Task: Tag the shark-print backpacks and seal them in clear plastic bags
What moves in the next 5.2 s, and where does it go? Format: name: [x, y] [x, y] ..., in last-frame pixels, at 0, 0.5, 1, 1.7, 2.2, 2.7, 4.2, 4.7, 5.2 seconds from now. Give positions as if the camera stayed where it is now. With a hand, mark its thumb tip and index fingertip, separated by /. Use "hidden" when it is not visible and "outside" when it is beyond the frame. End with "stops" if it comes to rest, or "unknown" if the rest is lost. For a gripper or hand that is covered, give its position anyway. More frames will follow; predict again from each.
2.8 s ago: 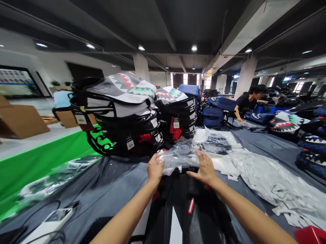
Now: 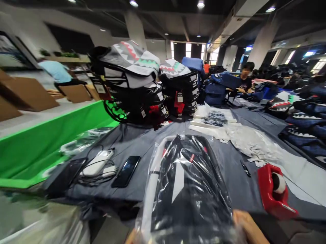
black and white shark-print backpack: [186, 193] [186, 173] [184, 152] stops
clear plastic bag: [186, 193] [188, 173] [180, 164] [179, 168] [184, 163] [183, 164] [189, 165] [187, 171] [180, 175]
right hand: [228, 213]/[232, 227] [217, 181]/[217, 186] [215, 186]/[216, 188] [225, 204]/[221, 201] [238, 233]/[230, 226] [232, 221]/[225, 213] [240, 194]/[241, 193] [242, 200]/[251, 211] [244, 205]/[245, 205]

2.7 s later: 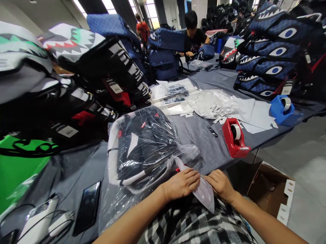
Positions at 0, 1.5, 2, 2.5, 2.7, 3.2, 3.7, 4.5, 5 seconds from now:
clear plastic bag: [147, 163] [157, 158] [155, 167] [153, 172] [153, 166] [155, 168] [151, 162] [148, 160] [146, 160]
left hand: [196, 186]/[200, 183] [193, 159]/[193, 151] [115, 241]/[118, 242] outside [110, 231]/[119, 227] [109, 230]/[110, 222] outside/[107, 228] [92, 223]/[106, 219] [145, 187]/[141, 186]
right hand: [209, 181]/[203, 178] [209, 159]/[211, 156] [211, 163]/[221, 166] [214, 165]/[217, 163] [200, 158]/[205, 163] [198, 158]/[206, 159] [207, 163]/[207, 153] [198, 145]/[200, 144] [199, 144]/[201, 144]

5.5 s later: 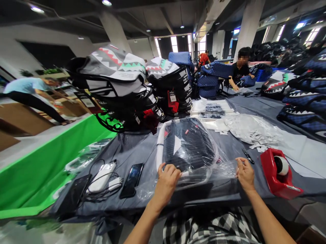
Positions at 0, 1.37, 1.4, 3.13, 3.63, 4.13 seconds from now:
left hand: [180, 172]/[180, 176] [183, 170]/[180, 176] [183, 170]/[180, 176] [165, 174]/[164, 177] stops
right hand: [237, 159]/[236, 160] [300, 185]/[302, 191] [302, 187]/[304, 192] [210, 175]/[214, 172] unknown

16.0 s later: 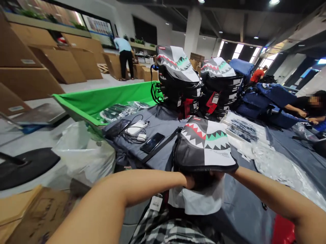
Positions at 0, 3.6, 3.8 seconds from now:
grey and white shark-print backpack: hidden [201, 162] [205, 148]

